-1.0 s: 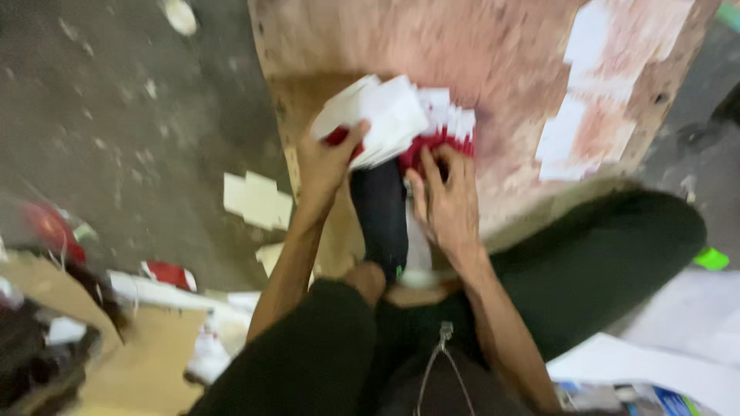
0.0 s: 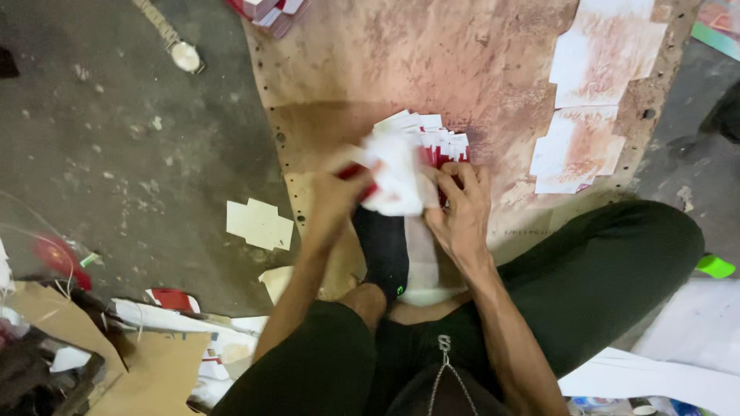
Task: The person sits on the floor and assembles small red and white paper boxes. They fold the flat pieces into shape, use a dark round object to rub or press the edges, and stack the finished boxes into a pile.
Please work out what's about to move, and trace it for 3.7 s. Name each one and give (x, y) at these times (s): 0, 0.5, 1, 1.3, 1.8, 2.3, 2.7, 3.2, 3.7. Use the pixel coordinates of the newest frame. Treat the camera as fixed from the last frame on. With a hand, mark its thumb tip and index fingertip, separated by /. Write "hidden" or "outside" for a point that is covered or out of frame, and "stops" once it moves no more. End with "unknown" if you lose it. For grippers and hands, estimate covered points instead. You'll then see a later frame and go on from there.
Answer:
stack of red and white flat paper box pieces: (410, 162) (412, 141) (413, 152) (442, 149) (421, 137) (412, 170) (426, 154) (390, 171) (422, 159)
left hand: (384, 155)/(375, 155) (385, 152)/(371, 142) (396, 161)/(395, 138) (411, 183)/(410, 146) (413, 186)/(399, 101) (410, 180)/(415, 135) (386, 157)/(377, 134) (409, 175)/(416, 162) (433, 198)/(409, 120)
right hand: (427, 169)/(427, 157) (422, 172)/(426, 161) (433, 184)/(422, 151) (397, 155)/(400, 128) (436, 164)/(476, 133) (414, 189)/(442, 137) (419, 169)/(459, 112) (435, 152)/(433, 133) (471, 170)/(472, 129)

